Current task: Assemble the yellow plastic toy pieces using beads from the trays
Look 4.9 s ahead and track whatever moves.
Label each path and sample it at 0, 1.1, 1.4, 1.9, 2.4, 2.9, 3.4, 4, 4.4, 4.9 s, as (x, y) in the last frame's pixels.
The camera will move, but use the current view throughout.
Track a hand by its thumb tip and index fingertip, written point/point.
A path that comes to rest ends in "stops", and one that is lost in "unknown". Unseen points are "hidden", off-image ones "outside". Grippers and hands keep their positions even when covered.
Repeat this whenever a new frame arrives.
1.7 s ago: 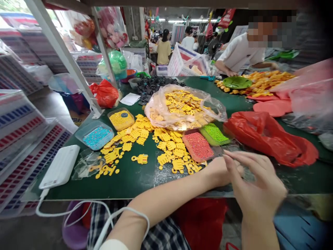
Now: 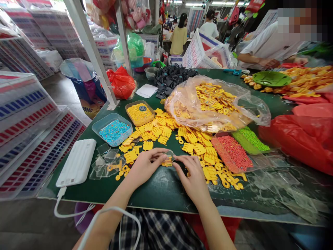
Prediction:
yellow slotted toy piece with ring: (166, 161) (164, 159) (165, 160) (164, 160) (165, 164) (181, 173) (227, 95) hidden hidden hidden
clear plastic toy cover: (169, 155) (166, 159) (168, 161) (167, 160) (167, 165) (182, 172) hidden hidden hidden hidden
left hand: (167, 155)/(170, 152) (168, 166)/(166, 155) (169, 167)/(168, 155) (168, 167)/(167, 155) (166, 171)/(166, 161) (178, 180)/(180, 166) (166, 157)/(165, 148) (167, 157)/(169, 151) (183, 142)/(187, 142) (166, 140)/(170, 137)
right hand: (174, 164)/(171, 159) (177, 164)/(175, 149) (177, 167)/(173, 152) (175, 168)/(171, 153) (169, 167)/(170, 163) (176, 169)/(174, 158) (217, 90)/(217, 89) (191, 137)/(192, 137) (200, 132)/(197, 130) (182, 145)/(176, 139)

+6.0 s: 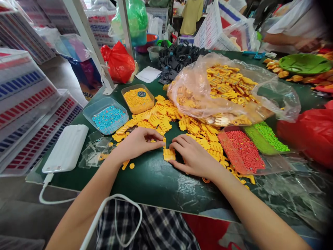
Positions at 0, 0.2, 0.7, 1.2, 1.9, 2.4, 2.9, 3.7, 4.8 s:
yellow slotted toy piece with ring: (169, 153) (172, 153) (171, 154) (162, 156) (158, 156) (158, 156) (157, 155) (160, 153) (161, 152)
left hand: (165, 144)/(164, 144) (168, 152)/(168, 153) (167, 154)/(171, 157) (117, 106)/(120, 105) (120, 118)/(124, 118) (123, 122)/(120, 125) (122, 117)/(118, 120) (168, 146)/(165, 147) (169, 148)/(169, 149)
right hand: (168, 160)/(169, 153) (168, 163)/(176, 151) (171, 159)/(179, 160) (168, 160)/(171, 161) (164, 160)/(166, 161) (164, 160)/(165, 163) (165, 158)/(165, 157) (163, 157)/(167, 151) (163, 157)/(168, 151)

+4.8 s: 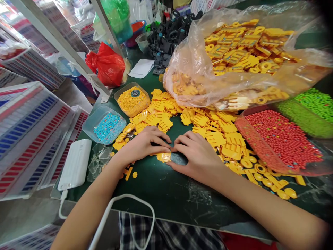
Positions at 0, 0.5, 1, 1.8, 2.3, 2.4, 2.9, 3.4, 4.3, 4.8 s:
left hand: (171, 151)/(172, 152) (162, 147)/(153, 148) (159, 144)/(153, 145) (129, 109)/(130, 110) (132, 102)/(130, 104) (143, 109)/(142, 112) (168, 156)/(173, 155) (166, 151)/(168, 149) (169, 153)/(170, 151) (167, 149)/(167, 149)

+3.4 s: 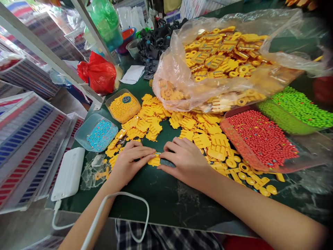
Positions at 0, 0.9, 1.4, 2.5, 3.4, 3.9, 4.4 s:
left hand: (154, 157)/(157, 154) (157, 158)/(159, 156) (155, 155)/(156, 154) (160, 155)/(153, 156) (156, 153)/(150, 155) (119, 103)/(120, 103) (155, 159)/(159, 160)

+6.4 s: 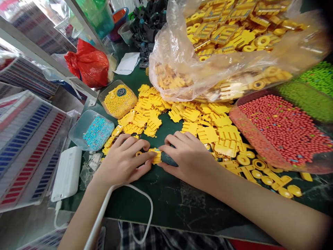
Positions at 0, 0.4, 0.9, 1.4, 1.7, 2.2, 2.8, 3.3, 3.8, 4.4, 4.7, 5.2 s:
yellow slotted toy piece with ring: (155, 156) (156, 156) (153, 156) (155, 156) (154, 157) (152, 157) (151, 158) (150, 158) (149, 161) hidden hidden hidden
left hand: (151, 156)/(154, 157) (154, 156)/(156, 157) (145, 152)/(149, 152) (153, 153)/(151, 157) (149, 153)/(146, 156) (140, 150)/(138, 157) (120, 132)/(124, 149) (107, 129)/(108, 120) (114, 125)/(111, 95) (287, 137)/(301, 144) (267, 136)/(269, 143) (285, 134)/(285, 140)
right hand: (160, 160)/(163, 154) (160, 159)/(162, 153) (160, 161)/(162, 153) (160, 161)/(162, 152) (159, 161)/(161, 153) (157, 163)/(159, 153) (156, 165)/(157, 155) (156, 166)/(156, 156) (145, 180)/(151, 157) (147, 208)/(161, 183) (149, 200)/(162, 182) (149, 198)/(158, 178)

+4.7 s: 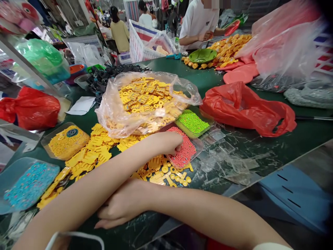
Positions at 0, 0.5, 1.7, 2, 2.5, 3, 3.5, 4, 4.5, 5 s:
yellow slotted toy piece with ring: hidden hidden (108, 186) (108, 191) (102, 193) (99, 194) (96, 196) (96, 196) (96, 196) (98, 197)
left hand: (172, 153)/(173, 157) (176, 151)/(177, 154) (102, 198)/(111, 193) (93, 193)/(100, 190) (85, 193)/(91, 190) (79, 208)/(97, 191) (69, 207)/(86, 191) (72, 204)/(85, 187) (73, 197)/(86, 187) (96, 195)/(100, 188)
right hand: (91, 233)/(110, 213) (92, 232)/(107, 211) (114, 197)/(117, 198) (114, 196)/(117, 199) (98, 183)/(95, 184) (135, 170)/(116, 183) (190, 118)/(189, 119) unknown

